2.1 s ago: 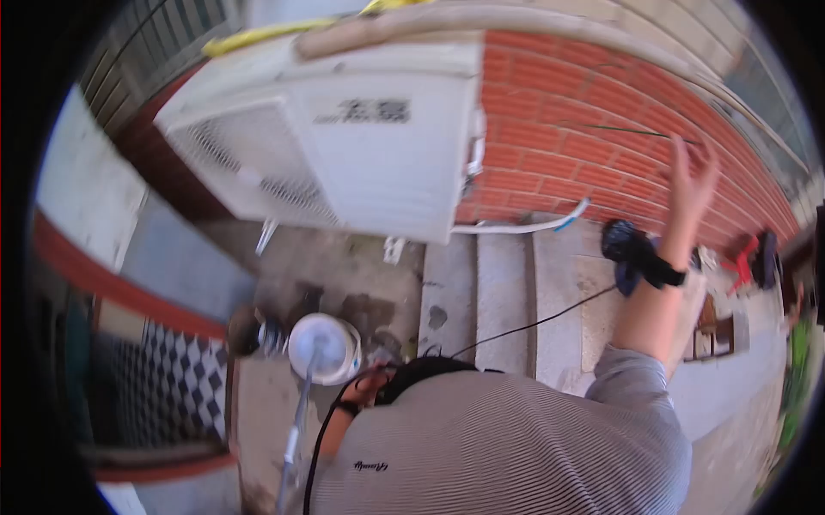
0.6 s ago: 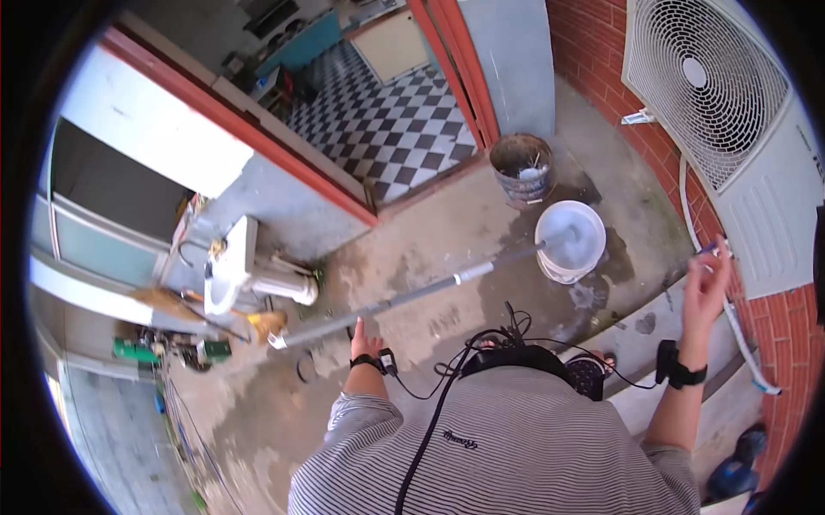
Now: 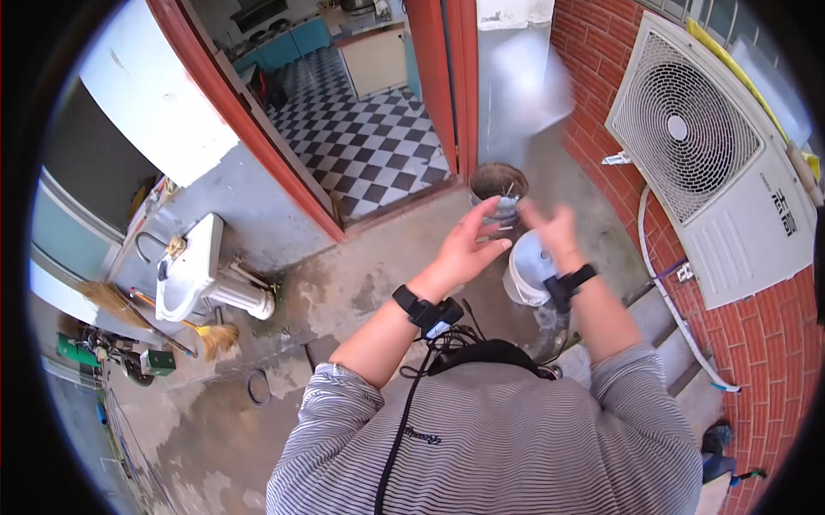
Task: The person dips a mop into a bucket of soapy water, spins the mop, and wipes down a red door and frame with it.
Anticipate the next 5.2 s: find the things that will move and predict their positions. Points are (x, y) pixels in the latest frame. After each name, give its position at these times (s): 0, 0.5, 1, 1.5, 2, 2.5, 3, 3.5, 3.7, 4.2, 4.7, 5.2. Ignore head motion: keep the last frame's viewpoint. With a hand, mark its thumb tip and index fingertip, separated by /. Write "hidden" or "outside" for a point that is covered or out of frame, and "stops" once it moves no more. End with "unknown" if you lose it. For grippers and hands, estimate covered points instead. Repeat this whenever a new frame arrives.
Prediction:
grey twist mop: (531, 167) (618, 207) (575, 223) (599, 209) (577, 194) (554, 175) (595, 156) (506, 175) (521, 192) (577, 199) (484, 191) (546, 173)
left hand: (500, 240)/(494, 204) (370, 420)/(363, 417) (384, 370)/(387, 370) (365, 389)/(373, 393) (363, 337)/(367, 339) (382, 276)/(385, 282) (365, 258)/(368, 263) (342, 272)/(345, 278) (350, 276)/(352, 281) (372, 268)/(375, 270) (353, 275)/(356, 280) (359, 274)/(363, 278)
right hand: (531, 201)/(536, 194) (715, 94)/(715, 108) (572, 204)/(574, 205) (692, 99)/(690, 102) (671, 94)/(672, 104) (628, 137)/(626, 144) (705, 32)/(711, 48) (628, 138)/(636, 155) (663, 172)/(653, 187) (740, 115)/(738, 139) (587, 193)/(587, 204) (696, 85)/(697, 106)

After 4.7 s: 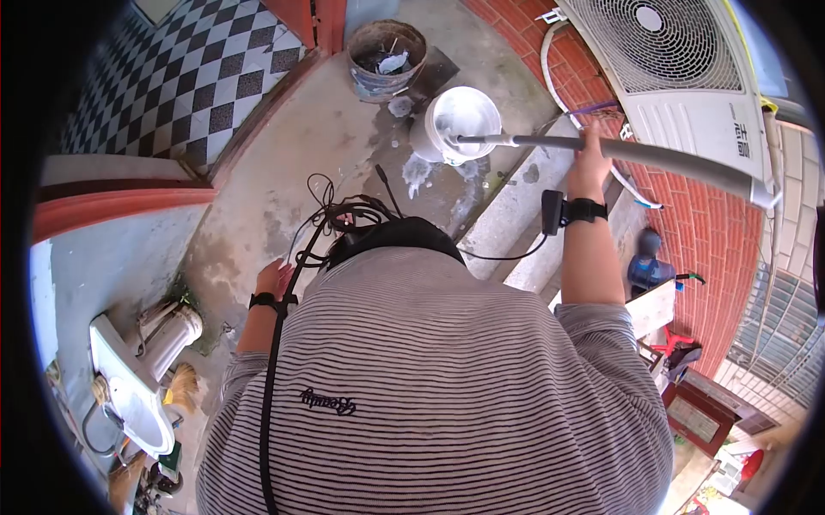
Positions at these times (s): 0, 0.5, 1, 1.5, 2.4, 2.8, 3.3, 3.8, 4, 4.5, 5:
grey twist mop: (500, 139) (607, 135) (515, 141) (593, 146) (596, 160) (562, 127) (570, 139) (574, 146) (582, 141) (578, 142) (529, 132)
left hand: (278, 256)/(282, 255) (283, 248)/(286, 246) (268, 250)/(274, 247) (275, 248)/(279, 246) (273, 256)/(279, 255) (269, 238)/(275, 235) (261, 240)/(272, 247) (262, 235)/(270, 239) (271, 235)/(276, 243) stops
right hand: (602, 119)/(596, 126) (790, 177)/(776, 174) (636, 131)/(626, 136) (779, 188)/(761, 180) (739, 190)/(746, 186) (719, 131)/(711, 133) (713, 150)/(715, 155) (721, 177)/(718, 179) (729, 173)/(728, 173) (735, 169)/(728, 165) (669, 133)/(658, 136)

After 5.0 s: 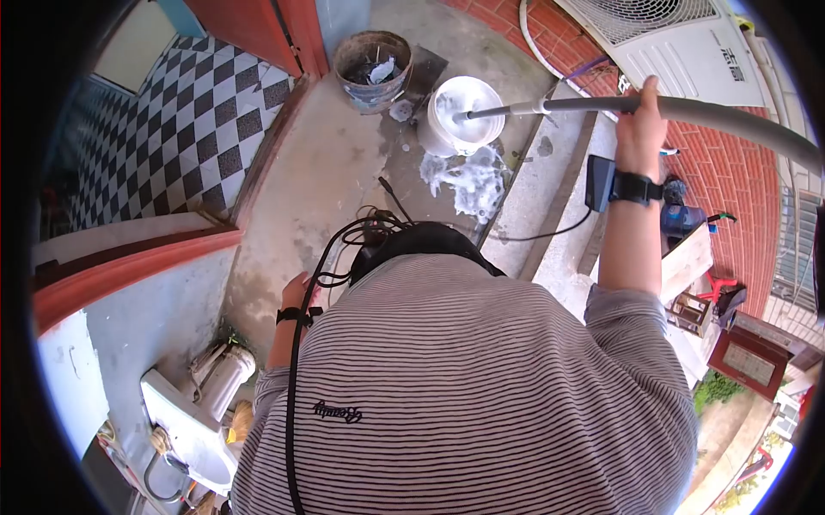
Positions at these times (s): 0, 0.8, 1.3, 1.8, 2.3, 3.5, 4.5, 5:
grey twist mop: (528, 108) (560, 152) (645, 250) (603, 267) (588, 282) (556, 257) (541, 237) (512, 234)
left hand: (303, 268)/(310, 269) (315, 188)/(318, 188) (473, 150)/(466, 157) (495, 155)/(490, 178) (503, 161)/(501, 171) (503, 179)/(500, 189) (504, 186)/(505, 197) (495, 195)/(491, 203)
right hand: (664, 77)/(654, 82) (696, 198)/(689, 192) (727, 408)/(711, 382) (721, 461)/(708, 450) outside (629, 497)/(625, 493) (622, 436)/(622, 421) (544, 421)/(571, 397)

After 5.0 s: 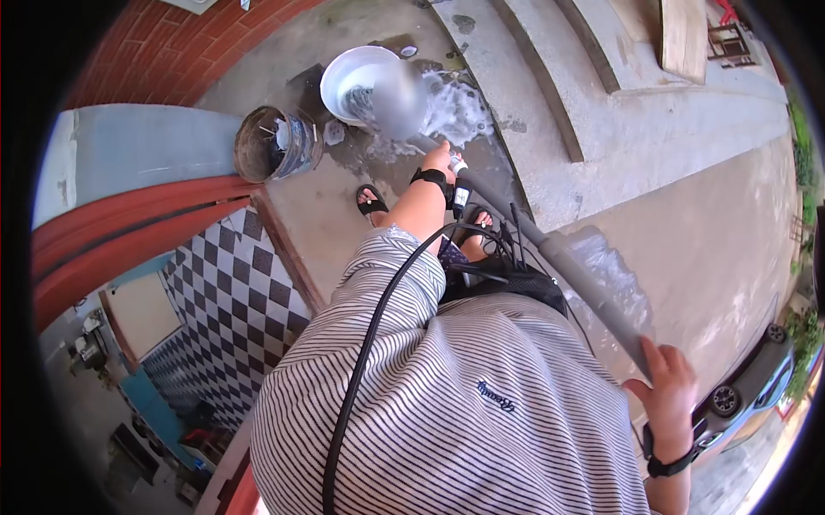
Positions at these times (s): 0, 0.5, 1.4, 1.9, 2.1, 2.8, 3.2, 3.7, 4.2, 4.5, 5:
grey twist mop: (472, 180) (455, 179) (459, 181) (453, 177) (450, 179) (456, 179) (473, 189) (461, 177) (462, 179) (463, 180) (473, 201)
left hand: (443, 136)/(449, 146) (440, 143)/(445, 152) (446, 143)/(452, 152) (438, 143)/(442, 151) (436, 141)/(441, 150) (438, 141)/(441, 149) (454, 148)/(453, 155) (444, 141)/(443, 145) (442, 140)/(443, 146) (443, 142)/(443, 147) (403, 134)/(395, 140)
right hand: (631, 379)/(655, 332) (622, 342)/(613, 361) (600, 363)/(604, 336) (591, 370)/(585, 366) (588, 364)/(580, 353) (592, 362)/(574, 356) (587, 340)/(598, 321) (586, 363)/(570, 359) (592, 362)/(575, 364) (586, 351)/(572, 352) (575, 350)/(578, 349)

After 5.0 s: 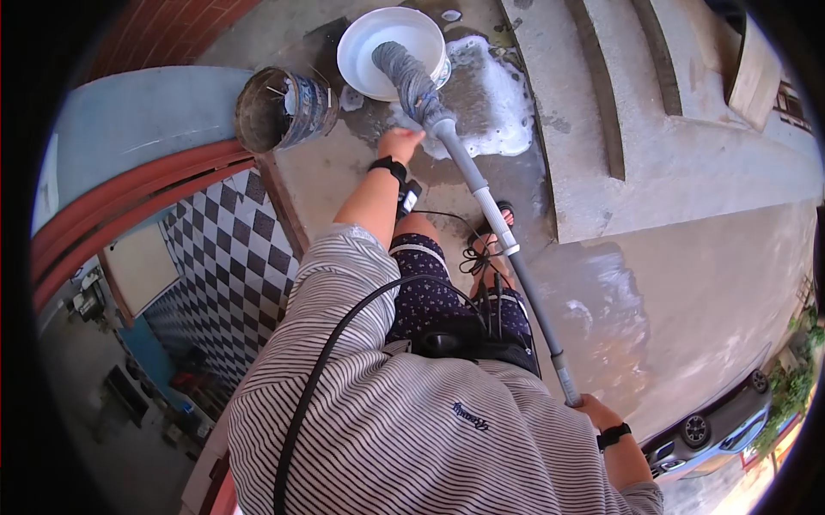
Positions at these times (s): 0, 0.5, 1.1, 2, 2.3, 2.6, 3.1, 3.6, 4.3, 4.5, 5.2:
grey twist mop: (496, 221) (491, 235) (503, 233) (508, 229) (500, 221) (490, 219) (489, 228) (488, 231) (492, 242) (484, 245) (481, 253)
left hand: (427, 131)/(417, 134) (420, 102)/(412, 104) (336, 102)/(332, 110) (223, 121)/(231, 120) (293, 113)/(295, 118) (484, 165)/(475, 175) (478, 157)/(472, 163) (474, 162)/(475, 167) (462, 181)/(463, 184) (445, 179)/(449, 182) (353, 237)/(374, 223)
right hand: (563, 410)/(566, 408) (548, 414)/(553, 413) (547, 413)/(551, 416) (548, 420)/(553, 417) (550, 412)/(555, 409) (565, 409)/(582, 398) (552, 422)/(571, 410) (548, 440)/(538, 428) (602, 372)/(604, 370) (601, 360)/(607, 361) (565, 318)/(579, 311)

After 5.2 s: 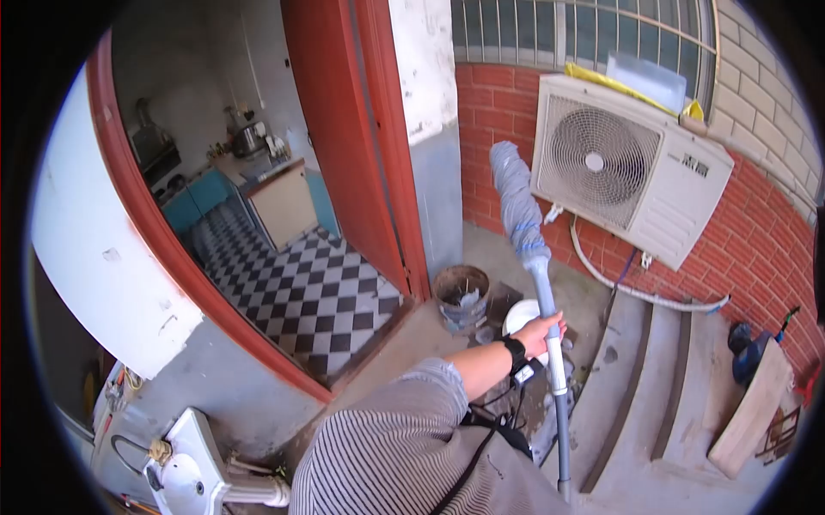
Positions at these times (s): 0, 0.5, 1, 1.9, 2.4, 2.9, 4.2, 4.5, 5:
grey twist mop: (556, 363) (514, 340) (370, 192) (329, 60) (294, 58) (282, 59) (292, 50) (278, 56) (301, 95)
left hand: (560, 308)/(560, 314) (518, 297)/(520, 299) (347, 138)/(354, 143) (334, 83)/(318, 71) (305, 73)/(295, 65) (293, 73)/(284, 67) (298, 68)/(288, 59) (291, 70)/(281, 65) (301, 113)/(292, 102)
right hand: (533, 478)/(543, 480) (507, 442)/(522, 444) (410, 383)/(423, 388) (350, 182)/(361, 181) (313, 139)/(324, 140) (299, 132)/(305, 136) (304, 134)/(311, 140) (294, 126)/(301, 135) (310, 184)/(315, 192)

